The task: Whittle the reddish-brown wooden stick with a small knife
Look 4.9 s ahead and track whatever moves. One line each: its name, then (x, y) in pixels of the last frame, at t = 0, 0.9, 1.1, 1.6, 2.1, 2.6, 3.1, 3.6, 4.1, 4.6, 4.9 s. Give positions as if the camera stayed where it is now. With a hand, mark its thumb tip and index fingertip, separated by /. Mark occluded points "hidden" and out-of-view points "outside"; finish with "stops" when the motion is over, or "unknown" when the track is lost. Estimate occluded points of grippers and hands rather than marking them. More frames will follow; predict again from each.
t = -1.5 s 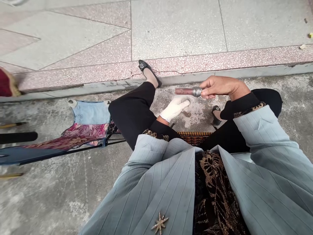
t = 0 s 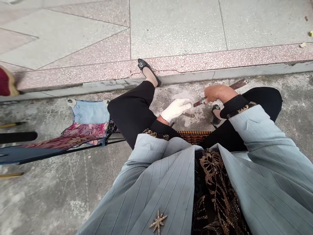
reddish-brown stick with wire wrapping: (215, 95) (211, 88) (214, 98) (203, 82) (215, 96) (202, 82) (214, 96) (201, 91) (210, 90) (207, 76) (209, 86)
right hand: (204, 105)/(210, 102) (199, 92)/(205, 90) (204, 108)/(209, 106) (194, 80)/(200, 86) (205, 104)/(211, 102) (194, 80)/(199, 86) (204, 104)/(208, 102) (194, 95)/(200, 96) (200, 95)/(205, 93) (197, 73)/(200, 80) (200, 90)/(205, 89)

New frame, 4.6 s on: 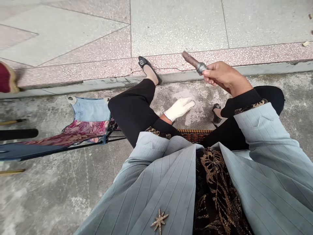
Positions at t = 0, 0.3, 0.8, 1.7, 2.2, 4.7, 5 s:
reddish-brown stick with wire wrapping: (208, 74) (210, 84) (204, 94) (204, 101) (205, 87) (202, 85) (205, 84)
rusty curved sickle: (186, 113) (185, 113) (185, 113) (185, 117) (184, 119) (197, 110) (197, 109)
left hand: (195, 102)/(194, 107) (197, 106)/(195, 110) (192, 97)/(192, 102) (192, 97)/(191, 101) (195, 104)/(190, 109) stops
right hand: (198, 70)/(201, 77) (201, 88)/(206, 87) (198, 100)/(199, 101) (199, 109)/(201, 109) (198, 90)/(203, 92) (194, 83)/(201, 90) (193, 86)/(201, 89)

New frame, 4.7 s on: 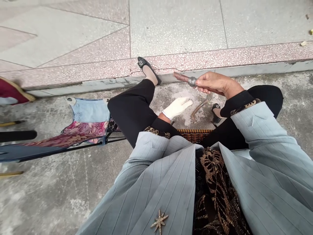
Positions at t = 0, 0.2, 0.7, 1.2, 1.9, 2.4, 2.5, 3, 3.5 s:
reddish-brown stick with wire wrapping: (202, 85) (205, 84) (204, 103) (206, 91) (208, 81) (202, 94) (203, 86) (209, 107) (200, 90)
rusty curved sickle: (197, 110) (197, 109) (193, 116) (189, 115) (186, 117) (184, 117) (185, 117) (182, 121) (178, 121)
left hand: (193, 101)/(191, 106) (194, 105)/(191, 107) (193, 102)/(193, 104) (192, 105)/(191, 106) (194, 103)/(192, 107) (193, 99)/(191, 104) (194, 100)/(191, 105) (194, 102)/(194, 100) (190, 97)/(188, 100)
right hand: (193, 83)/(200, 90) (192, 86)/(200, 89) (197, 109)/(203, 108) (196, 93)/(201, 94) (197, 82)/(203, 85) (196, 99)/(200, 101) (195, 90)/(201, 94) (201, 115)/(208, 111) (192, 91)/(197, 94)

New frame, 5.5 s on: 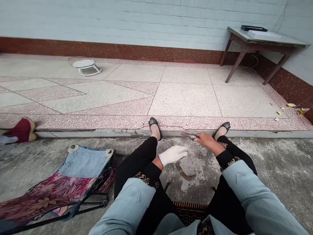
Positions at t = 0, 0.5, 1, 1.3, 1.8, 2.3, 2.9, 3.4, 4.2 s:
reddish-brown stick with wire wrapping: (201, 139) (200, 135) (203, 145) (200, 140) (204, 148) (202, 136) (200, 138) (205, 153) (206, 145)
rusty curved sickle: (182, 173) (182, 168) (183, 168) (182, 168) (184, 169) (184, 169) (183, 168) (184, 171) (188, 168)
left hand: (188, 153)/(185, 157) (189, 149)/(187, 153) (189, 154)/(187, 158) (188, 147)/(188, 151) (190, 154)/(187, 158) (192, 152)/(190, 158) (190, 148)/(188, 152) (189, 153)/(187, 156) (193, 155)/(189, 158)
right hand: (195, 141)/(196, 142) (195, 135)/(198, 138) (198, 150)/(199, 150) (196, 144)/(197, 146) (198, 153)/(201, 153) (196, 136)/(199, 139) (196, 142)/(199, 144) (201, 160)/(204, 159) (199, 149)/(203, 148)

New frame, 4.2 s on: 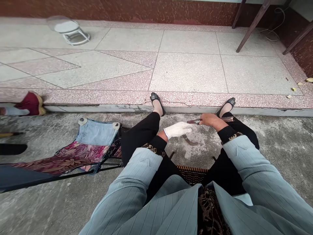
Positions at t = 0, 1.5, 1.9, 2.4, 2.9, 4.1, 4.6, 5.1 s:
reddish-brown stick with wire wrapping: (206, 121) (204, 112) (206, 117) (206, 112) (207, 113) (200, 127) (205, 113) (205, 114)
rusty curved sickle: (188, 140) (186, 135) (189, 136) (185, 136) (181, 138) (182, 140) (190, 137) (189, 138)
left hand: (193, 130)/(189, 132) (193, 124)/(191, 129) (195, 130)/(192, 135) (193, 124)/(192, 128) (195, 129)/(192, 132) (190, 122)/(188, 125) (195, 130)/(192, 133) unknown
right hand: (199, 125)/(203, 123) (199, 114)/(202, 117) (200, 120)/(203, 121) (202, 116)/(202, 118) (202, 115)/(204, 117) (197, 132)/(200, 133) (199, 114)/(201, 115) (201, 117)/(201, 119)

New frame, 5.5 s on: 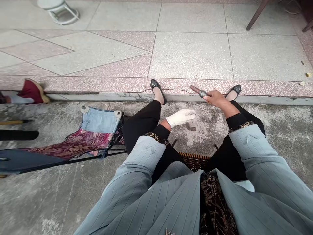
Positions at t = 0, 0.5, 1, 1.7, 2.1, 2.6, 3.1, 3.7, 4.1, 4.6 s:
reddish-brown stick with wire wrapping: (209, 98) (208, 118) (211, 95) (208, 100) (208, 107) (209, 101) (209, 122) (206, 107) (208, 121) (207, 104)
rusty curved sickle: (189, 127) (186, 129) (194, 118) (185, 126) (185, 128) (194, 124) (196, 125) (187, 127) (186, 130) (195, 116)
left hand: (198, 117)/(195, 121) (194, 113)/(192, 117) (196, 114)/(194, 120) (195, 114)/(193, 120) (192, 119)/(191, 121) (194, 117)/(193, 122) (194, 123)/(191, 127) (195, 121)/(193, 123) (194, 125)/(192, 126) (196, 121)/(195, 125)
right hand: (202, 98)/(205, 100) (204, 122)/(207, 123) (204, 94)/(208, 97) (204, 101)/(204, 103) (202, 110)/(204, 111) (204, 101)/(205, 103) (205, 128)/(208, 128) (200, 108)/(204, 111) (203, 129)/(207, 128) (202, 105)/(206, 109)

